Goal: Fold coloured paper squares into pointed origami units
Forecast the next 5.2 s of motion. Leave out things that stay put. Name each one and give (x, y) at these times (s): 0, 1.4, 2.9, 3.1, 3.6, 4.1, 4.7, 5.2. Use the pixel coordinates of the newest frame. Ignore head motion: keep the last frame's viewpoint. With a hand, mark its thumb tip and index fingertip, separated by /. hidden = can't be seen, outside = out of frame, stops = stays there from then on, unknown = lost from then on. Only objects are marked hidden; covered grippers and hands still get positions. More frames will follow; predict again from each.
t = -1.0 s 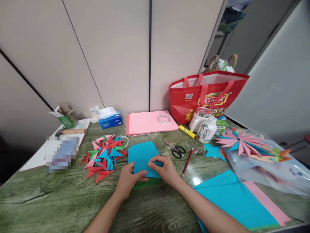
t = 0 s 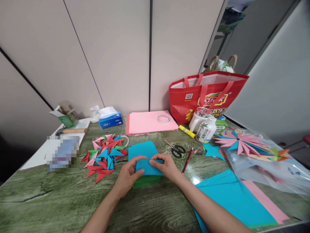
blue paper square being folded: (147, 168) (144, 158) (144, 157) (145, 156) (143, 161) (143, 159) (146, 157) (145, 156)
left hand: (145, 170)/(146, 157) (141, 165)/(140, 157) (138, 166)/(138, 152) (131, 157)/(127, 148) (137, 160)/(129, 147) (140, 162)/(130, 146) (141, 172)/(149, 163) (141, 165)/(136, 152)
right hand: (150, 162)/(150, 163) (149, 165)/(151, 156) (151, 161)/(151, 155) (152, 157)/(151, 154) (145, 175)/(143, 156) (148, 163)/(146, 153) (154, 157)/(154, 159) (150, 164)/(148, 157)

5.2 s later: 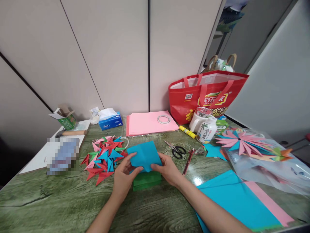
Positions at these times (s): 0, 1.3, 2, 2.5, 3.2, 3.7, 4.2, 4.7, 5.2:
left hand: (142, 167)/(136, 153) (144, 168)/(142, 164) (143, 167)/(143, 164) (144, 167)/(143, 166) (144, 167)/(143, 168) (145, 168)/(144, 170) (142, 166)/(141, 166) (146, 169)/(144, 167) (142, 166)/(141, 167)
right hand: (151, 166)/(149, 158) (147, 168)/(148, 167) (145, 172)/(150, 166) (144, 174)/(148, 163) (146, 173)/(149, 165) (146, 172)/(150, 169) (148, 172)/(148, 160) (147, 170)/(150, 162) (148, 169)/(152, 159)

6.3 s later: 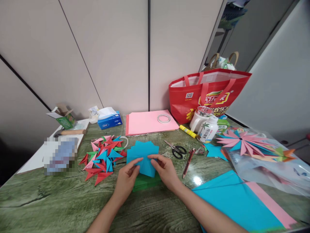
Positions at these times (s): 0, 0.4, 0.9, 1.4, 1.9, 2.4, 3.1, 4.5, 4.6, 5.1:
blue paper square being folded: (146, 158) (143, 157) (145, 157) (145, 156) (146, 156) (146, 156) (146, 156) (145, 156) (144, 156) (147, 167)
left hand: (142, 168)/(144, 160) (137, 165)/(137, 156) (140, 167)/(142, 158) (146, 170)/(144, 159) (146, 171)/(144, 159) (146, 171)/(145, 159) (146, 171)/(145, 159) (144, 169)/(142, 158) (144, 170)/(142, 159) (141, 169)/(140, 160)
right hand: (152, 161)/(148, 159) (150, 170)/(143, 166) (146, 167)/(149, 168) (148, 165)/(152, 164) (149, 165)/(152, 165) (148, 165)/(148, 163) (148, 166)/(148, 163) (155, 164)/(150, 160) (158, 160)/(153, 157) (154, 163)/(150, 162)

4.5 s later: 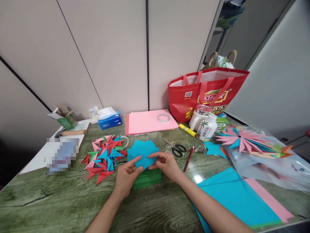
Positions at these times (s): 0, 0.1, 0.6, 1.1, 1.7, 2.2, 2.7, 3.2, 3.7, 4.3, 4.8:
blue paper square being folded: (145, 155) (145, 155) (148, 166) (146, 163) (144, 160) (146, 157) (146, 157) (146, 157) (146, 158) (146, 157) (145, 156)
left hand: (144, 168)/(142, 157) (144, 168)/(142, 158) (141, 167)/(140, 159) (138, 164)/(139, 156) (138, 164)/(138, 156) (141, 166)/(142, 156) (144, 169)/(142, 156) (146, 169)/(143, 155) unknown
right hand: (155, 163)/(150, 158) (158, 159)/(153, 155) (154, 162)/(150, 160) (153, 161)/(148, 158) (146, 178)/(145, 172) (147, 167)/(150, 164) (147, 166)/(151, 163) (147, 165)/(150, 165) (147, 167)/(148, 164) (147, 170)/(148, 163) (154, 161)/(153, 158)

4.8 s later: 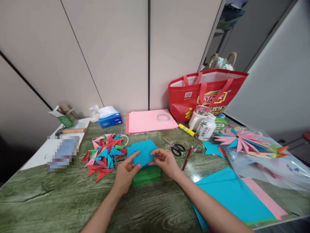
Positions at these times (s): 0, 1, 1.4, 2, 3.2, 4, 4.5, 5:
blue paper square being folded: (144, 154) (145, 158) (141, 160) (144, 156) stops
left hand: (142, 165)/(139, 152) (139, 163)/(140, 154) (138, 162)/(137, 150) (143, 166)/(142, 152) (144, 167)/(141, 152) (144, 167)/(145, 157) stops
right hand: (153, 159)/(153, 156) (150, 159)/(146, 159) (146, 174)/(144, 165) (147, 163)/(152, 162) (147, 163)/(150, 162) (147, 162)/(151, 162) (146, 165)/(149, 161) (146, 166)/(149, 160)

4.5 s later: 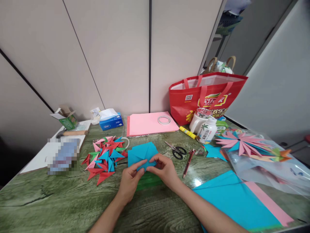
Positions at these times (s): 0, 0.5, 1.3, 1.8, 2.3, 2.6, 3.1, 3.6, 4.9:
left hand: (145, 169)/(147, 161) (144, 168)/(146, 159) (144, 169)/(146, 159) (143, 167)/(144, 158) (143, 166)/(141, 156) (142, 165)/(139, 154) (143, 167)/(140, 155) (145, 168)/(144, 158) (150, 172)/(144, 155)
right hand: (147, 168)/(150, 164) (147, 169)/(151, 163) (150, 166)/(152, 160) (152, 163)/(150, 159) (152, 162)/(151, 159) (152, 162)/(151, 158) (152, 162)/(150, 158) (153, 162)/(153, 158) (153, 160)/(152, 157)

